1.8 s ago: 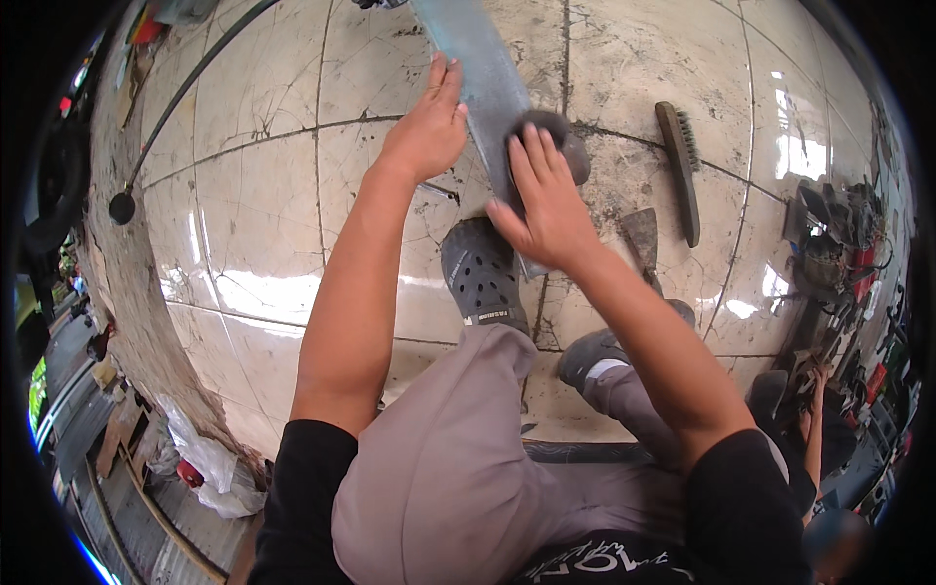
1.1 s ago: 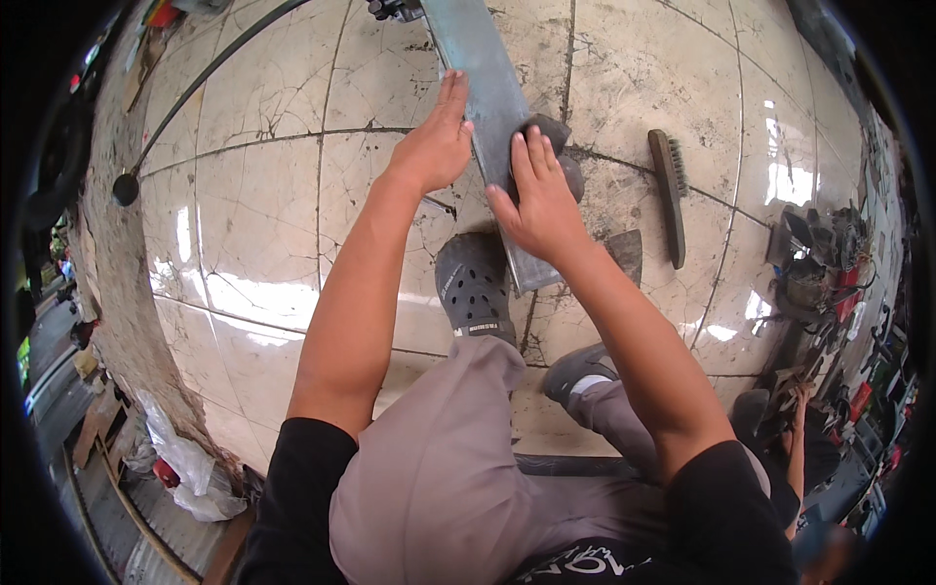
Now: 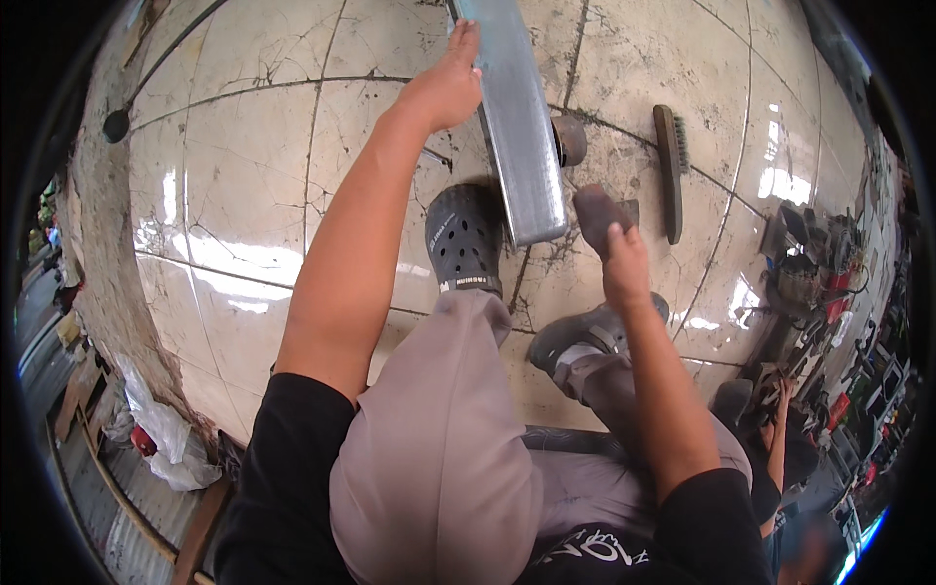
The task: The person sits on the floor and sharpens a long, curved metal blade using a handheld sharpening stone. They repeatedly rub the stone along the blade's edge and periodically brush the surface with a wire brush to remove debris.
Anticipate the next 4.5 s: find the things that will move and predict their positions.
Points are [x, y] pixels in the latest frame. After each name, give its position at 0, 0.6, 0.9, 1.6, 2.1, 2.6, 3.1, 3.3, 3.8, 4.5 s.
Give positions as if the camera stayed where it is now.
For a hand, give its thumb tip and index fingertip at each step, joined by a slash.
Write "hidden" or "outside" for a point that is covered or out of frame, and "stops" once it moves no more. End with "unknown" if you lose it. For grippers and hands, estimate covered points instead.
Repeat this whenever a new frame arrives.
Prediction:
dark reddish abrasive pad: [597, 216] [618, 220] stops
wooden wire brush: [671, 170] [664, 168] [671, 171] [539, 215] [583, 72] [565, 174] [537, 152] [599, 43] [551, 89] [556, 77]
left hand: [470, 68]/[469, 23] [458, 89]/[435, 58] [487, 194]/[485, 193] [437, 180]/[453, 179] [426, 174]/[438, 174] [391, 179]/[402, 178] [392, 183]/[402, 183] [408, 174]/[418, 171] [398, 184]/[407, 181] [420, 168]/[428, 167]
right hand: [611, 224]/[604, 207] [659, 219]/[677, 209] [667, 199]/[690, 174] [538, 256]/[560, 224] [585, 102]/[595, 88] [604, 181]/[569, 153] [580, 166]/[558, 135] [600, 73]/[600, 57] [583, 110]/[576, 84] [586, 95]/[589, 71]

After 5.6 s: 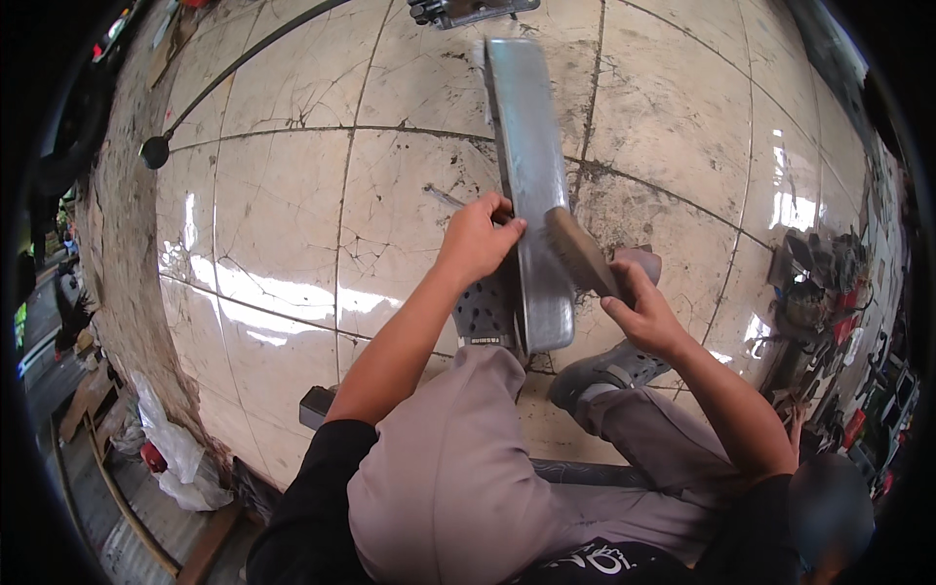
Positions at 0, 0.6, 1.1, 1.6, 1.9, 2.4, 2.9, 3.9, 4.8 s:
long curved metal blade: [535, 183] [526, 196] [526, 199] [527, 208] [531, 205] [529, 197] stops
wooden wire brush: [591, 266] [539, 142] [641, 216] [688, 262] stops
metal scraper with dark handle: [639, 307] [639, 307] [639, 307] [639, 307] [643, 303] [715, 280] [559, 248] [552, 242] [554, 249]
left hand: [522, 224]/[508, 215] [515, 241]/[498, 228] [512, 231]/[491, 218] [509, 236]/[489, 217] [513, 237]/[492, 219] [520, 238]/[494, 223] [524, 256]/[508, 246] stops
right hand: [606, 300]/[610, 267] [571, 158]/[576, 136] [639, 212]/[636, 202] [683, 264]/[693, 258] [640, 306]/[655, 287] [710, 289]/[723, 250] [559, 272]/[554, 237] [552, 264]/[544, 227] [555, 272]/[548, 232]

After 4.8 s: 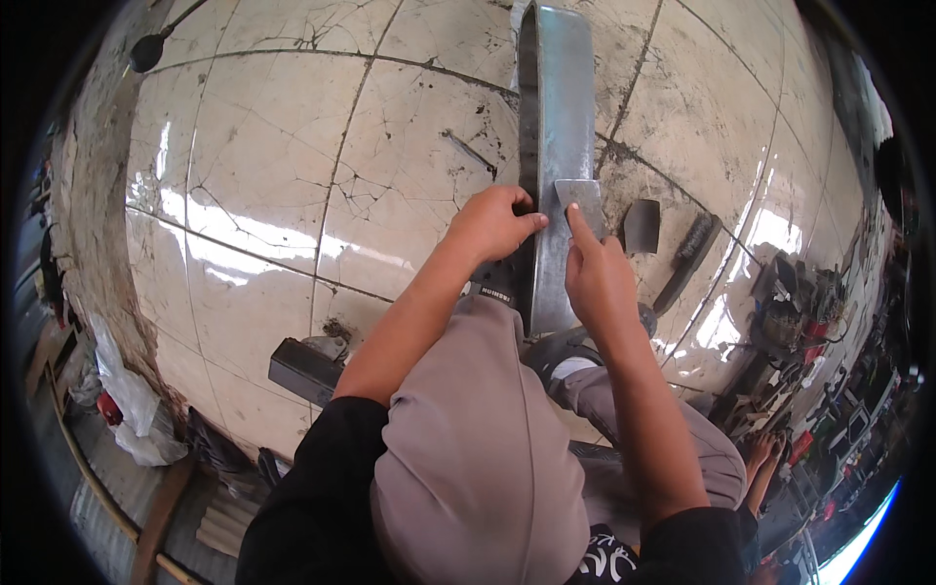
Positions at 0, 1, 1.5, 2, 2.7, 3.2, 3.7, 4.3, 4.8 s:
metal scraper with dark handle: [584, 219] [570, 200] [574, 208] [574, 184] [583, 225] [573, 209] [574, 221] [571, 214] [574, 222]
right hand: [573, 242]/[572, 200] [566, 232]/[563, 191] [568, 234]/[566, 194] [568, 196]/[579, 154] [574, 210]/[573, 225] [565, 195]/[564, 209] [563, 204]/[563, 219] [561, 197]/[562, 210] [561, 207]/[563, 222]

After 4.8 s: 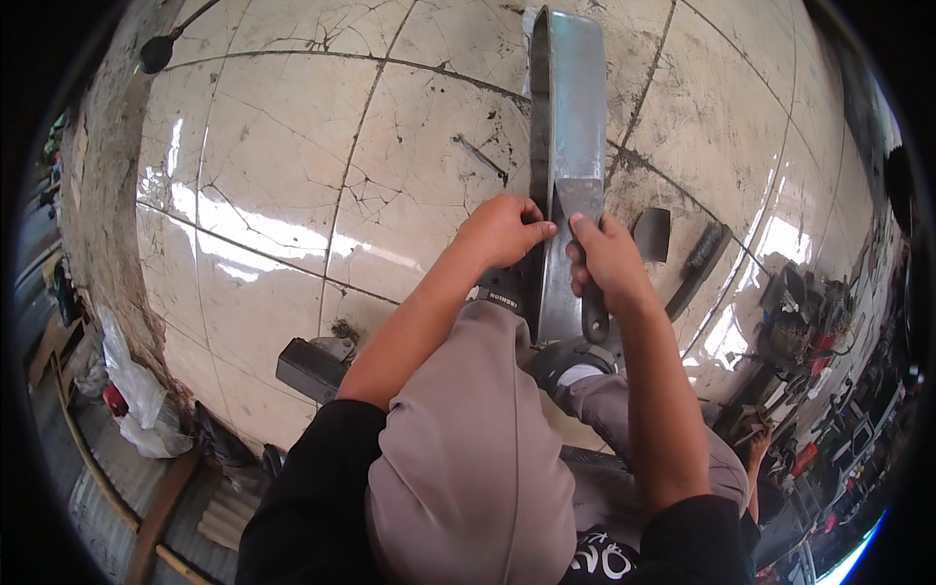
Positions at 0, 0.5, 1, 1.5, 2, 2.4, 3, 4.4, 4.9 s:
metal scraper with dark handle: [585, 231] [584, 206] [590, 212] [583, 201] [586, 203] [585, 204] [584, 190] [585, 196] [583, 168]
right hand: [573, 214]/[575, 230] [574, 183]/[575, 199] [578, 218]/[597, 174] [571, 202]/[573, 171] [571, 207]/[574, 174] [574, 212]/[578, 177] [573, 193]/[578, 159] [569, 195]/[575, 164] [565, 157]/[572, 128]

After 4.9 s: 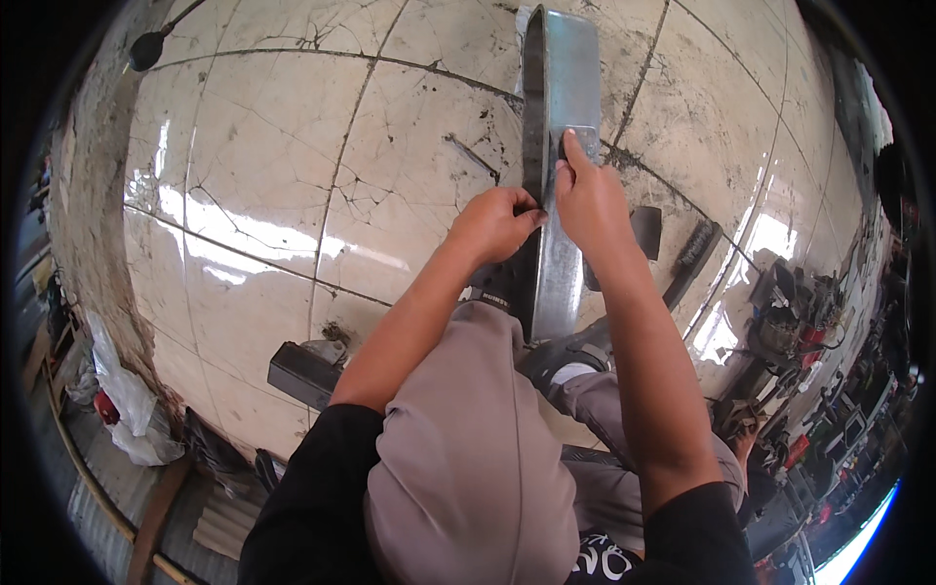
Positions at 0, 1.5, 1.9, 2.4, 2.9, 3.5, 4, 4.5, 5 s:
metal scraper with dark handle: [578, 173] [581, 129] [583, 129] [582, 108] [582, 81] [590, 200] [587, 119] [596, 42] [587, 101]
right hand: [560, 162]/[567, 132] [566, 121]/[571, 94] [567, 119]/[572, 95] [565, 99]/[571, 76] [565, 70]/[572, 54] [581, 213]/[587, 174] [578, 126]/[584, 96] [579, 34]/[590, 16] [579, 112]/[590, 79]

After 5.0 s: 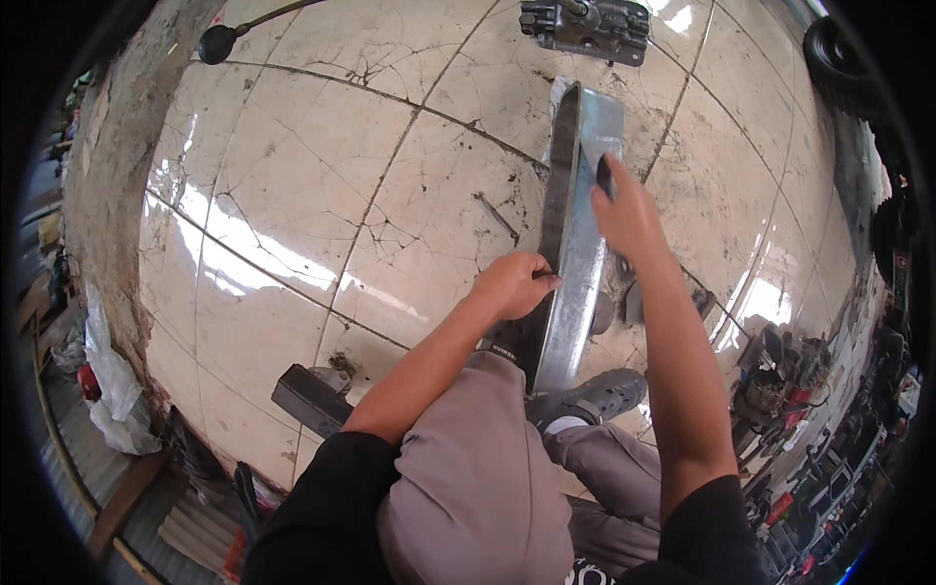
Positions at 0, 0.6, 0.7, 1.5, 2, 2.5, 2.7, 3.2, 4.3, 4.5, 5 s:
metal scraper with dark handle: [605, 175] [627, 260] [609, 280] [594, 266] [610, 260] [595, 262] [593, 259] [599, 265] [597, 250] [598, 249] [612, 280]
right hand: [597, 186]/[610, 154] [632, 258]/[621, 257] [605, 271]/[602, 281] [596, 251]/[595, 266] [607, 254]/[612, 265] [594, 254]/[601, 264] [595, 252]/[602, 262] [594, 256]/[595, 270] [601, 240]/[605, 252] [598, 237]/[605, 247] [605, 273]/[640, 244]

